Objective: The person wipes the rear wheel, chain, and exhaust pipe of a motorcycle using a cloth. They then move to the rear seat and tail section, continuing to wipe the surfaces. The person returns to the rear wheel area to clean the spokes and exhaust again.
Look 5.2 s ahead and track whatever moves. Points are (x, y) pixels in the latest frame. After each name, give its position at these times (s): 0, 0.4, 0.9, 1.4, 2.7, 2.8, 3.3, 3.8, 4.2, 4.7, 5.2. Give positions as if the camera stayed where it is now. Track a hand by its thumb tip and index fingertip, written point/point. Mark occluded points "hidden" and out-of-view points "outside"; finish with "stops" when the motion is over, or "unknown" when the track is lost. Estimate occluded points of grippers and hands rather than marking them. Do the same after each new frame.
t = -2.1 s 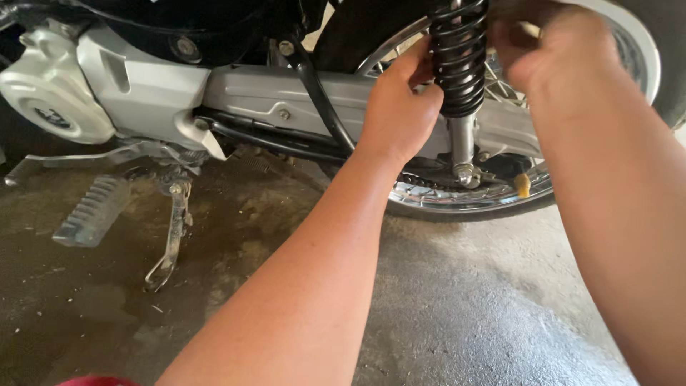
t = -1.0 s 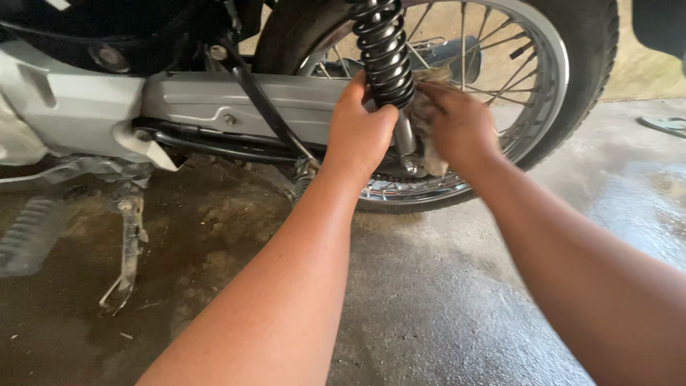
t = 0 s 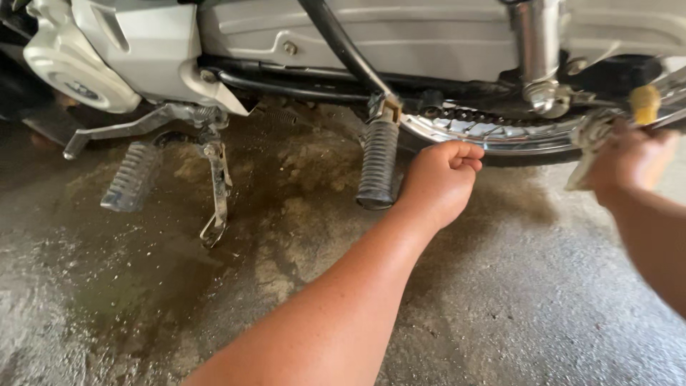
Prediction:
grey-beige cleaning cloth: (593, 145) (447, 143) (442, 152) (495, 172) (602, 169) (628, 170) outside hidden hidden hidden hidden
left hand: (468, 168)/(481, 156) (467, 187)/(473, 181) (474, 193)/(483, 185) (470, 207)/(477, 202) (546, 174)/(550, 168) (599, 174)/(597, 168) unknown
right hand: (618, 134)/(628, 128) (457, 153)/(463, 148) (470, 166)/(473, 149) (488, 176)/(497, 154) (646, 162)/(643, 155) (679, 150)/(669, 145) outside unknown

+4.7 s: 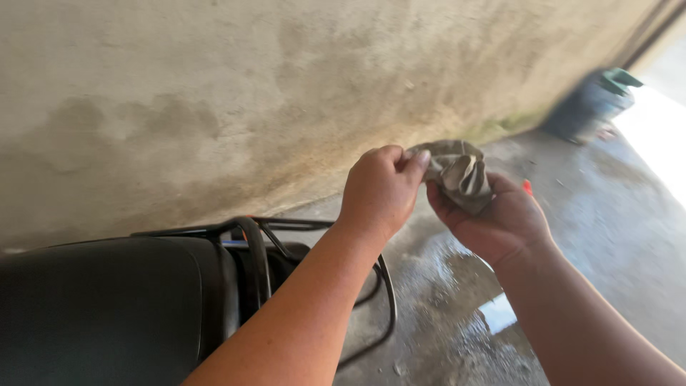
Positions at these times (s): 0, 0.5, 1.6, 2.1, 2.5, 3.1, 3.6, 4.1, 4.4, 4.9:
grey-beige cleaning cloth: (456, 172) (356, 117) (252, 226) (250, 243) (236, 190) (123, 230) (136, 226) (179, 212) (247, 235) (202, 218)
left hand: (425, 161)/(413, 174) (305, 172)/(297, 170) (213, 218)/(182, 207) (207, 222)/(174, 203) (160, 227)/(141, 210) (134, 219)/(106, 214) stops
right hand: (478, 171)/(455, 157) (379, 107)/(360, 111) (244, 232)/(243, 238) (227, 251)/(240, 253) (229, 178)/(231, 193) (167, 247)/(138, 244) (139, 220)/(128, 252) (206, 235)/(182, 224) (250, 235)/(245, 252) (211, 209)/(198, 230)

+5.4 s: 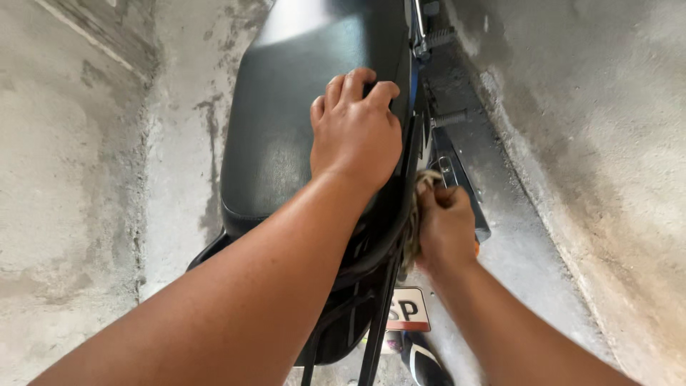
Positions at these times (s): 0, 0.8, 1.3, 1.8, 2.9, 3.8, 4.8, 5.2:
grey-beige cleaning cloth: (418, 204) (422, 194) (430, 151) (429, 150) (421, 80) (424, 94) outside (419, 6)
left hand: (387, 111)/(396, 89) (389, 112)/(397, 89) (388, 110)/(395, 88) (387, 107)/(395, 87) (395, 22)/outside (391, 9)/outside outside outside
right hand: (426, 177)/(426, 188) (421, 182)/(428, 197) (426, 150)/(420, 138) (421, 168)/(426, 140) (411, 85)/(411, 62) (429, 60)/(421, 53) outside outside

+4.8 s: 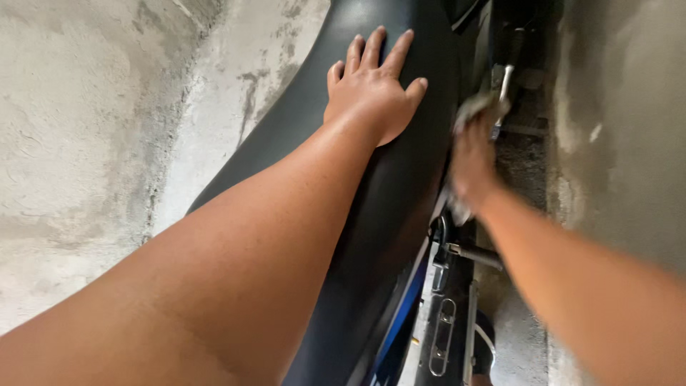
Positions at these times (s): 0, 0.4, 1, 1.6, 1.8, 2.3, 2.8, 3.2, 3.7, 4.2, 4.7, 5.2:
grey-beige cleaning cloth: (474, 123) (471, 154) (475, 83) (482, 138) (481, 127) (463, 180) (466, 162) (474, 186) (438, 234) (445, 290) (464, 310) (426, 303)
left hand: (419, 82)/(405, 30) (422, 70)/(407, 12) (421, 68)/(406, 9) (422, 67)/(409, 5) (422, 65)/(408, 5) (421, 71)/(407, 12) (420, 74)/(405, 20) (412, 205)/(414, 141) outside/(465, 381) outside outside outside
right hand: (461, 128)/(468, 109) (464, 134)/(473, 118) (467, 85)/(481, 63) (485, 130)/(465, 152) (495, 101)/(480, 123) (469, 149)/(459, 159) (471, 148)/(460, 147) (495, 129)/(467, 129) (438, 250)/(423, 247) (454, 296)/(451, 291) (477, 317)/(471, 311) (433, 303)/(428, 300)

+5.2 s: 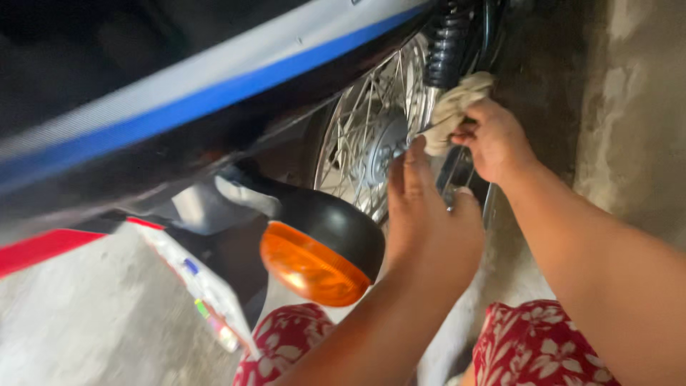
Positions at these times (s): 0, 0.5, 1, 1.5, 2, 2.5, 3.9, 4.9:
grey-beige cleaning cloth: (457, 107) (449, 101) (435, 132) (435, 131) (438, 131) (437, 131) (447, 49) (361, 82)
left hand: (464, 196)/(419, 143) (443, 162)/(407, 117) (422, 194)/(414, 173) (410, 191)/(405, 175) (397, 196)/(387, 176) (395, 205)/(387, 188) (409, 192)/(402, 177) (375, 208)/(364, 187)
right hand: (467, 104)/(459, 105) (427, 113)/(426, 114) (419, 128)/(427, 119) (423, 144)/(437, 130) (420, 132)/(425, 118) (420, 126)/(426, 105) (446, 24)/outside (391, 52)/(390, 54)

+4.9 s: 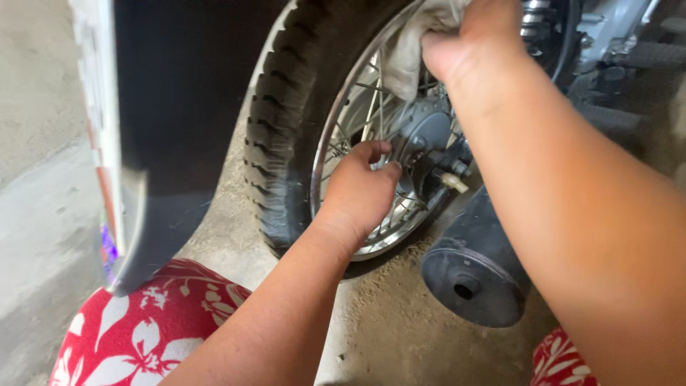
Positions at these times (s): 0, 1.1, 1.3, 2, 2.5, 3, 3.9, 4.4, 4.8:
grey-beige cleaning cloth: (413, 45) (336, 195) (347, 237) (366, 252) (379, 245) (391, 236) (353, 230) (382, 65) (423, 45)
left hand: (395, 165)/(387, 145) (310, 259)/(302, 271) (317, 268)/(313, 277) (334, 258)/(335, 267) (344, 262)/(345, 270) (356, 260)/(358, 265) (347, 218)/(348, 211) (347, 152)/(354, 136) (348, 150)/(357, 138)
right hand: (458, 13)/(456, 16) (321, 207)/(315, 206) (342, 255)/(338, 251) (364, 266)/(361, 256) (378, 259)/(380, 251) (389, 250)/(392, 251) (327, 246)/(328, 243) (450, 19)/(432, 24) outside

